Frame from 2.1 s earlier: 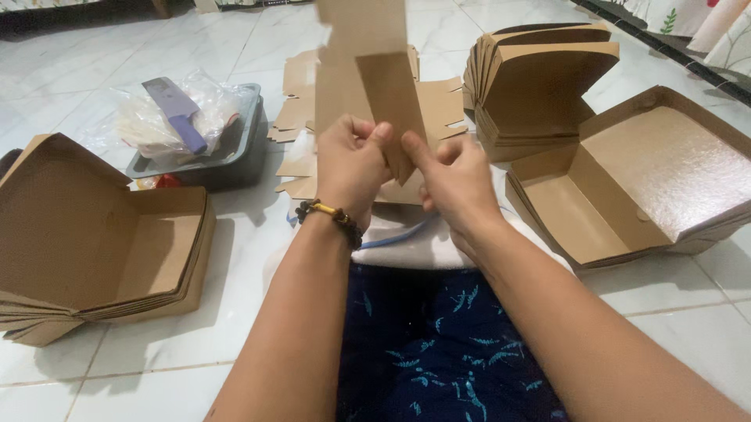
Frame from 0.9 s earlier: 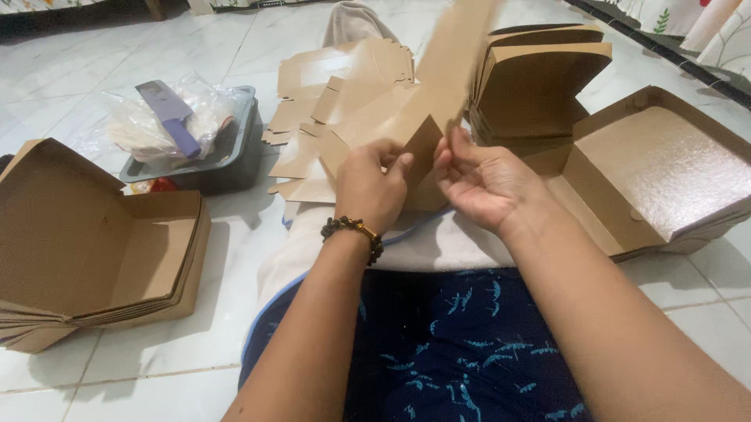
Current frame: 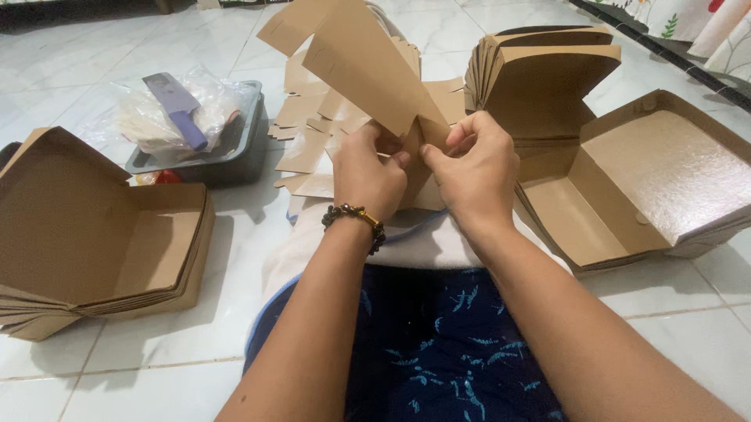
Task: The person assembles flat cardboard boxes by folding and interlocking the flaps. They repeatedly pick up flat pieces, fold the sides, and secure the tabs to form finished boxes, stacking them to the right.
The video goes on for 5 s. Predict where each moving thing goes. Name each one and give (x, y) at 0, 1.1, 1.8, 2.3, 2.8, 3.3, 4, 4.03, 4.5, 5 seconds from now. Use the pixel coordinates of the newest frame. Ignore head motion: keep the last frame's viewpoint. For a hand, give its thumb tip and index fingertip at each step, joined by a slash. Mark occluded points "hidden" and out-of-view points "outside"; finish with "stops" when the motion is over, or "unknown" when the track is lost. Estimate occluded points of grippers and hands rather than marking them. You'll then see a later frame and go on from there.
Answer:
brown cardboard clamshell box: (375, 94) (376, 114) (375, 102) (371, 96) (387, 70) (391, 112) (389, 116) (393, 113) (363, 131) (351, 129)
left hand: (402, 157)/(398, 142) (392, 150)/(404, 123) (401, 129)/(394, 123) (412, 128)/(406, 122) (443, 96)/(436, 91) (401, 206)/(423, 183) (371, 117)/(378, 121) (379, 116)/(385, 118) (482, 106)/(416, 81) (355, 123)/(348, 109)
right hand: (425, 147)/(452, 149) (422, 142)/(415, 123) (423, 137)/(420, 142) (435, 135)/(429, 149) (373, 189)/(456, 114) (431, 152)/(433, 139) (363, 192)/(421, 109) (363, 189)/(429, 108) (415, 146)/(421, 118) (399, 184)/(395, 139)

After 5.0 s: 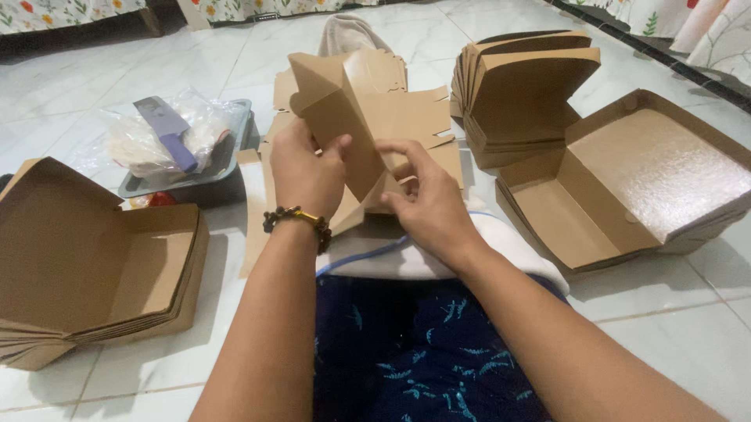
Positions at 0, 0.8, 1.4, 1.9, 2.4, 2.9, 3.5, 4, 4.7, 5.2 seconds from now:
brown cardboard clamshell box: (340, 147) (345, 134) (356, 137) (360, 138) (363, 137) (361, 141) (352, 146) (323, 138) (297, 149) (295, 153)
left hand: (344, 139)/(336, 127) (356, 150)/(348, 132) (368, 164)/(363, 143) (383, 177)/(378, 163) (394, 170)/(392, 170) (386, 158)/(386, 165) (393, 164)/(385, 149) (366, 211)/(378, 191) (362, 179)/(361, 178) (374, 184)/(369, 177)
right hand: (390, 199)/(384, 154) (390, 177)/(393, 175) (391, 169)/(404, 169) (397, 171)/(411, 178) (417, 169)/(417, 165) (421, 153)/(406, 206) (417, 157)/(408, 204) (430, 147)/(407, 179) (428, 161)/(398, 174) (391, 183)/(405, 159)

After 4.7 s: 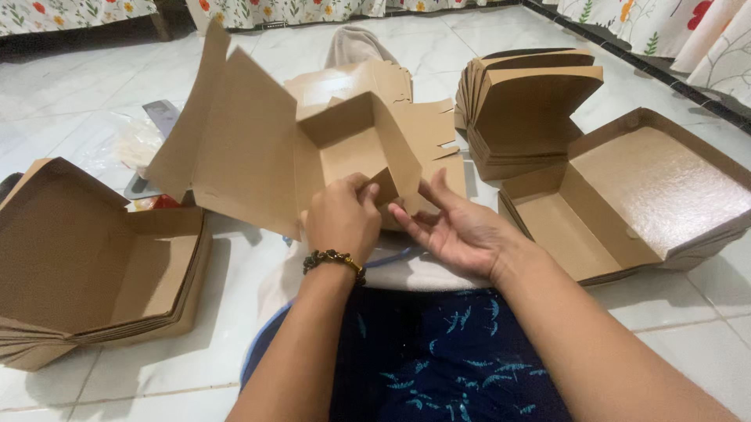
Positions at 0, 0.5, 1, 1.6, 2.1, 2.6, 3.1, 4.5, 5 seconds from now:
brown cardboard clamshell box: (307, 158) (306, 161) (307, 165) (311, 185) (316, 195) (313, 191) (370, 158) (391, 132) (387, 118)
left hand: (370, 188)/(369, 187) (382, 194)/(377, 186) (387, 182)/(380, 186) (372, 170)/(365, 166) (376, 172)/(382, 154) (387, 164)/(367, 169) (345, 259)/(351, 212) (412, 180)/(406, 188) (431, 177)/(425, 181)
right hand: (435, 173)/(405, 184) (398, 193)/(412, 170) (400, 179)/(421, 166) (406, 156)/(407, 159) (397, 163)/(396, 147) (403, 158)/(396, 149) (453, 103)/(436, 109) (444, 176)/(445, 180) (445, 168)/(441, 175)

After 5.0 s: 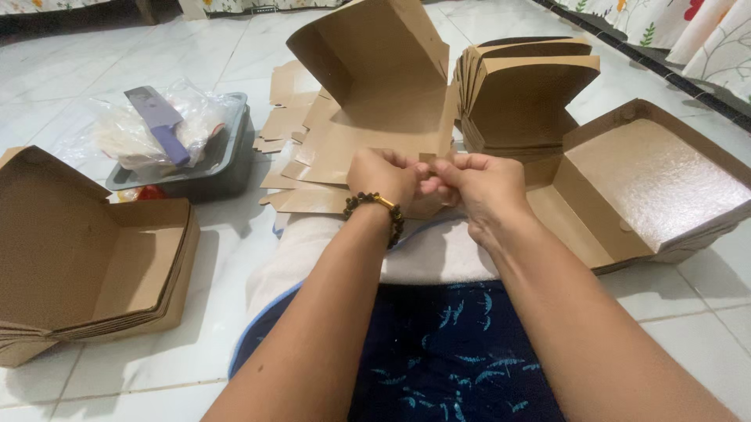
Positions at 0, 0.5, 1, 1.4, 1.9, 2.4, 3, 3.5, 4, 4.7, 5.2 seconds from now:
brown cardboard clamshell box: (378, 105) (380, 107) (372, 102) (372, 101) (363, 106) (349, 115) (343, 134) (347, 140) (364, 141) (357, 135) (339, 120)
left hand: (423, 167)/(417, 171) (423, 164)/(419, 176) (415, 162)/(413, 167) (417, 180)/(413, 178) (428, 173)/(419, 168) (423, 167)/(420, 169) (445, 148)/(426, 170) (437, 181)/(430, 178) (391, 193)/(395, 189) (402, 186)/(402, 182) (409, 139)/(406, 135)
right hand: (437, 158)/(433, 165) (426, 161)/(430, 165) (430, 170)/(435, 168) (428, 183)/(430, 179) (422, 164)/(431, 167) (423, 161)/(429, 161) (440, 151)/(432, 164) (426, 155)/(426, 162) (438, 153)/(440, 156) (430, 134)/(406, 147) (408, 145)/(387, 150)

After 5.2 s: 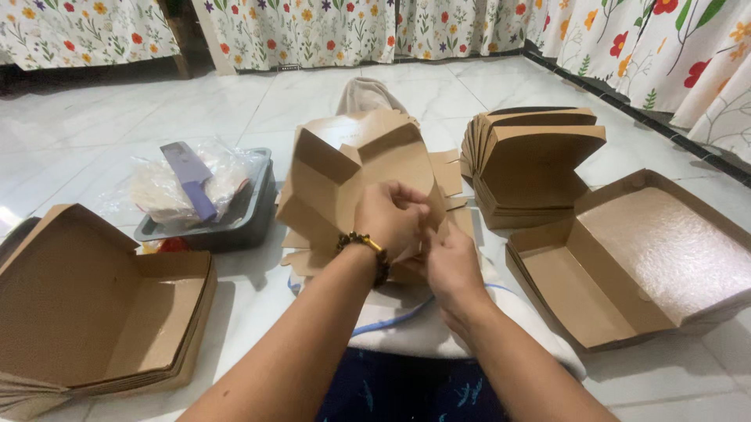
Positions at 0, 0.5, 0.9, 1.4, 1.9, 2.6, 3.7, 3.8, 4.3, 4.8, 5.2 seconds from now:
brown cardboard clamshell box: (358, 188) (330, 223) (323, 220) (316, 221) (310, 230) (304, 234) (332, 238) (338, 226) (366, 202) (416, 196) (376, 208)
left hand: (424, 207)/(422, 203) (418, 215)/(413, 211) (418, 218)/(415, 216) (423, 192)/(415, 193) (420, 189)/(415, 191) (415, 202)/(414, 199) (442, 192)/(439, 195) (449, 198)/(447, 197) (478, 196)/(457, 204) (439, 263)/(434, 258) (295, 173)/(303, 183)
right hand: (423, 215)/(403, 217) (436, 229)/(436, 238) (431, 232)/(433, 238) (431, 197)/(432, 203) (426, 195)/(428, 198) (427, 216)/(434, 211) (407, 225)/(398, 213) (414, 221)/(401, 221) (415, 234)/(405, 231) (442, 232)/(431, 221) (485, 197)/(458, 216)

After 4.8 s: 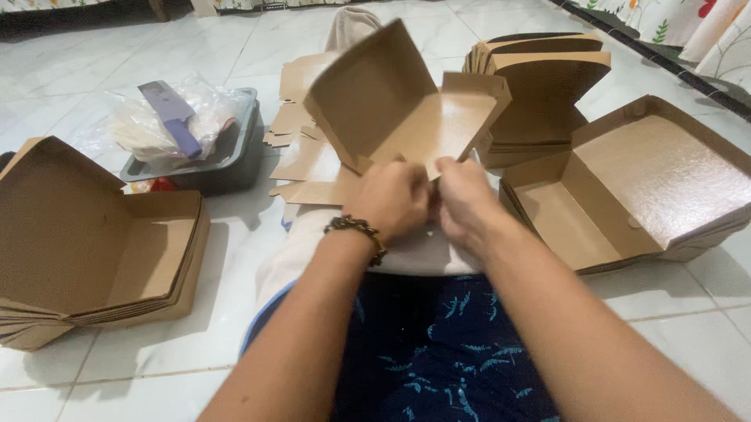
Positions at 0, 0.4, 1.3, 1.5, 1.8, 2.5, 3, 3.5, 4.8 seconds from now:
brown cardboard clamshell box: (405, 117) (364, 130) (319, 138) (319, 154) (338, 161) (381, 178) (374, 167) (382, 164) (393, 215)
left hand: (428, 185)/(424, 181) (276, 87)/(287, 108) (229, 129)/(276, 99) (246, 148)/(287, 125) (212, 133)/(240, 128) (326, 146)/(328, 135) (296, 128)/(283, 128) (289, 129)/(318, 130) (317, 102)/(314, 121)
right hand: (432, 154)/(421, 146) (476, 114)/(448, 138) (368, 145)/(375, 162) (377, 159)/(382, 149) (403, 137)/(400, 136) (428, 150)/(424, 144) (449, 121)/(463, 79) (454, 111)/(434, 126) (432, 93)/(433, 104)

